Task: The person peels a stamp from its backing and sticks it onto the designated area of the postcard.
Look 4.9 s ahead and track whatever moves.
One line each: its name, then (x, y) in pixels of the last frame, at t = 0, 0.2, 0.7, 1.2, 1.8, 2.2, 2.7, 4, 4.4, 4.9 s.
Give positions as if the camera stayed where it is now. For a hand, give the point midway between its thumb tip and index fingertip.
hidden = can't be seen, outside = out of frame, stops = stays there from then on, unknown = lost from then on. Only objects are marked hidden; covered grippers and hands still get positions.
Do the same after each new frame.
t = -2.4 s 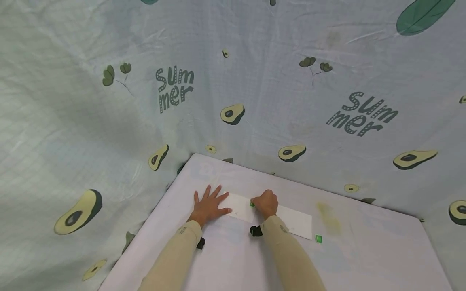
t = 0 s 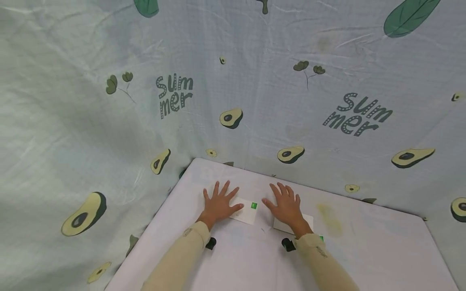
green postage stamp: (321, 238) (321, 238) (321, 238) (321, 238) (321, 238) (321, 238) (321, 238) hidden hidden (324, 221)
left hand: (237, 197) (243, 194) (258, 194) unknown
right hand: (264, 192) (267, 191) (279, 193) (293, 202) (307, 215) (312, 223) (314, 233) (316, 237) (323, 232) (321, 220)

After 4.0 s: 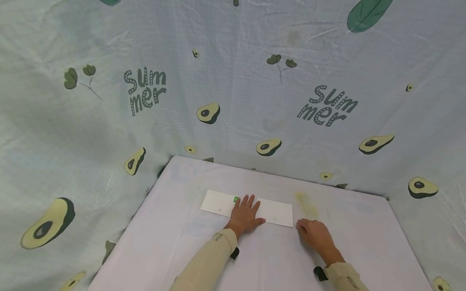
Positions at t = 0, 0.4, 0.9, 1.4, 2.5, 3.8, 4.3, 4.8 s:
green postage stamp: hidden hidden (302, 209) (298, 202) (283, 198) (272, 201) stops
left hand: (258, 210) (258, 210) (258, 211) (259, 211) (276, 198) (273, 198) (273, 200) (272, 202)
right hand: (295, 225) (301, 220) (299, 208) (294, 200) (278, 197) (270, 207) stops

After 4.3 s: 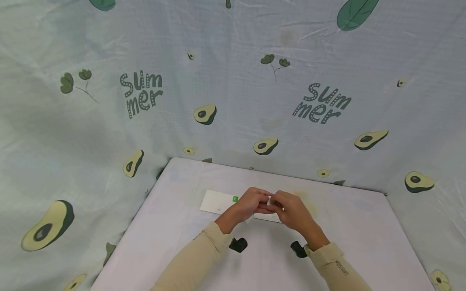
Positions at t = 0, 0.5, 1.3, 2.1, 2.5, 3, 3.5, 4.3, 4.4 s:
small white stamp backing paper: hidden hidden hidden hidden (277, 196) (287, 200) (304, 214) hidden hidden
right hand: (268, 206) (267, 208) (267, 206) (274, 199) (277, 197) (290, 199) (304, 216) (319, 231) (321, 232)

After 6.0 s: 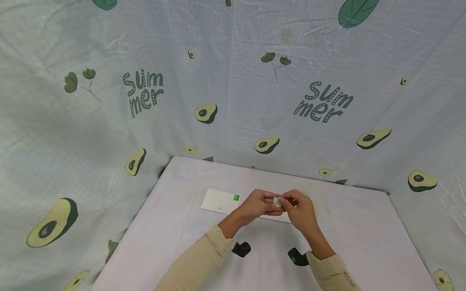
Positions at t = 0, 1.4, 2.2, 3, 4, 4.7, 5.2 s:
green postage stamp: (277, 201) (283, 202) (279, 203) (286, 203) (292, 204) (289, 204) (288, 204)
left hand: (278, 202) (279, 201) (278, 202) (263, 202) (257, 209) stops
right hand: (276, 199) (282, 198) (278, 198) (284, 201) (290, 201) (287, 203) (286, 203)

